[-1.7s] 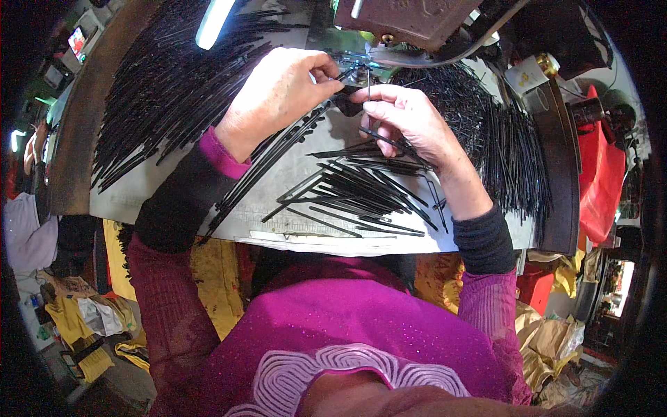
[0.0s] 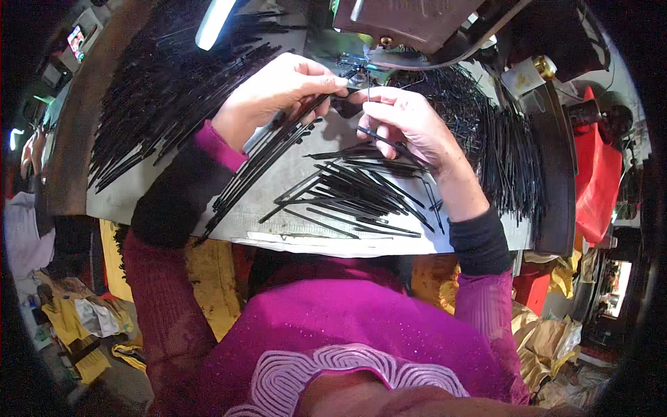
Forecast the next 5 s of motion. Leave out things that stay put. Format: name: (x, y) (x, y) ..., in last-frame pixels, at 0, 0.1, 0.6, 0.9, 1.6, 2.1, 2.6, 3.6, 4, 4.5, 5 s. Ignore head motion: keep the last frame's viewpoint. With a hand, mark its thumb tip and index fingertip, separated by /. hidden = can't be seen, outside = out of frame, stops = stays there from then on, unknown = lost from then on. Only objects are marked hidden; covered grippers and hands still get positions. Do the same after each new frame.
black folding umbrella rib assembly: (321, 100) (318, 103) (330, 109) (356, 102) (370, 63) (372, 65) hidden hidden hidden hidden hidden
left hand: (344, 84)/(339, 98) (348, 84)/(344, 101) (351, 107)/(342, 115) (353, 118)/(337, 126) (337, 61)/(329, 79) (347, 60)/(339, 75) (350, 108)/(334, 111) (347, 77)/(348, 74) (347, 74)/(350, 70) (357, 70)/(356, 65) (357, 66)/(352, 67)
right hand: (370, 105)/(354, 103) (364, 108)/(348, 106) (362, 116)/(360, 119) (381, 100)/(368, 100) unknown

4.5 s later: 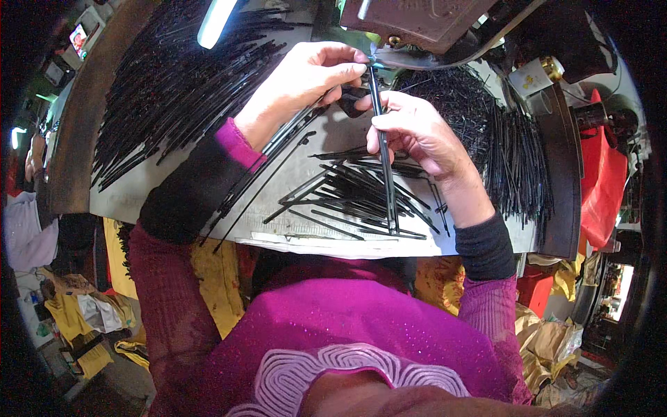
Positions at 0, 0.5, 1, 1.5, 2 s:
thin black wire rod: hidden hidden (293, 128) (320, 151) (321, 146)
left hand: (364, 69)/(363, 64) (365, 66)/(360, 66) (364, 68)/(356, 75) (365, 76)/(361, 90) (371, 73)/(364, 89)
right hand: (378, 121)/(362, 112) (379, 115)/(364, 109) (380, 104)/(372, 102) (376, 100)/(370, 99) (373, 94)/(368, 93)

